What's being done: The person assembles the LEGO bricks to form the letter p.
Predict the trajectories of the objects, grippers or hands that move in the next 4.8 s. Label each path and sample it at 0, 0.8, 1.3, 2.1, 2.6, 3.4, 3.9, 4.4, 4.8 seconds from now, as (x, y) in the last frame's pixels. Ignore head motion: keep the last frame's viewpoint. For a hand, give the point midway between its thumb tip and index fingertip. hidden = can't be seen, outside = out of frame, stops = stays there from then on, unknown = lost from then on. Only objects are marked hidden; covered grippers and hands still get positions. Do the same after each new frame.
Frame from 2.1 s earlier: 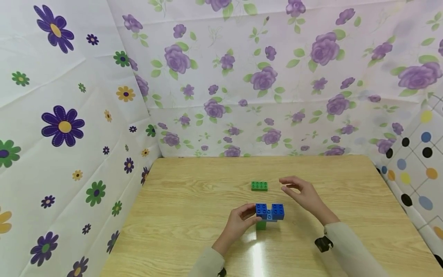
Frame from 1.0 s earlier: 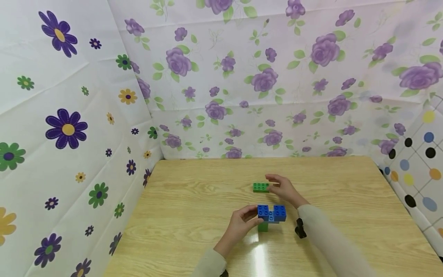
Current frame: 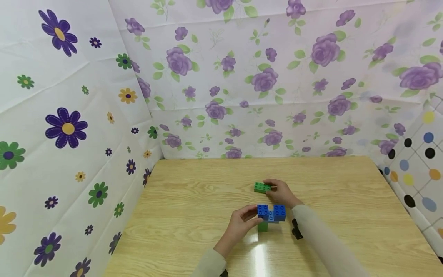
green 2x4 LEGO brick: (262, 188) (267, 185) (267, 184) (268, 186) (268, 190) (268, 199) (269, 205) stops
right hand: (261, 185) (266, 183) (266, 182) (268, 184) (267, 188) (268, 197) (269, 203) (268, 207) (268, 210)

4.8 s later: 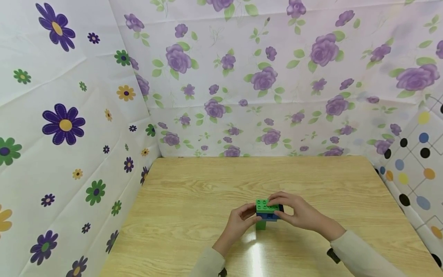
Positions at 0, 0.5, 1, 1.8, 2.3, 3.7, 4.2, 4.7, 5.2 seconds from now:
green 2x4 LEGO brick: (267, 206) (267, 206) (267, 206) (267, 207) (267, 207) (263, 191) (261, 188) (259, 187) (257, 190)
blue and green LEGO assembly: (267, 218) (267, 218) (267, 218) (267, 218) (267, 218) (262, 209) (260, 208) stops
left hand: (256, 209) (256, 209) (256, 209) (256, 209) (254, 211) (251, 202) stops
right hand: (267, 208) (267, 208) (267, 208) (277, 206) (277, 207) (274, 195) (271, 192) (268, 194) (267, 195)

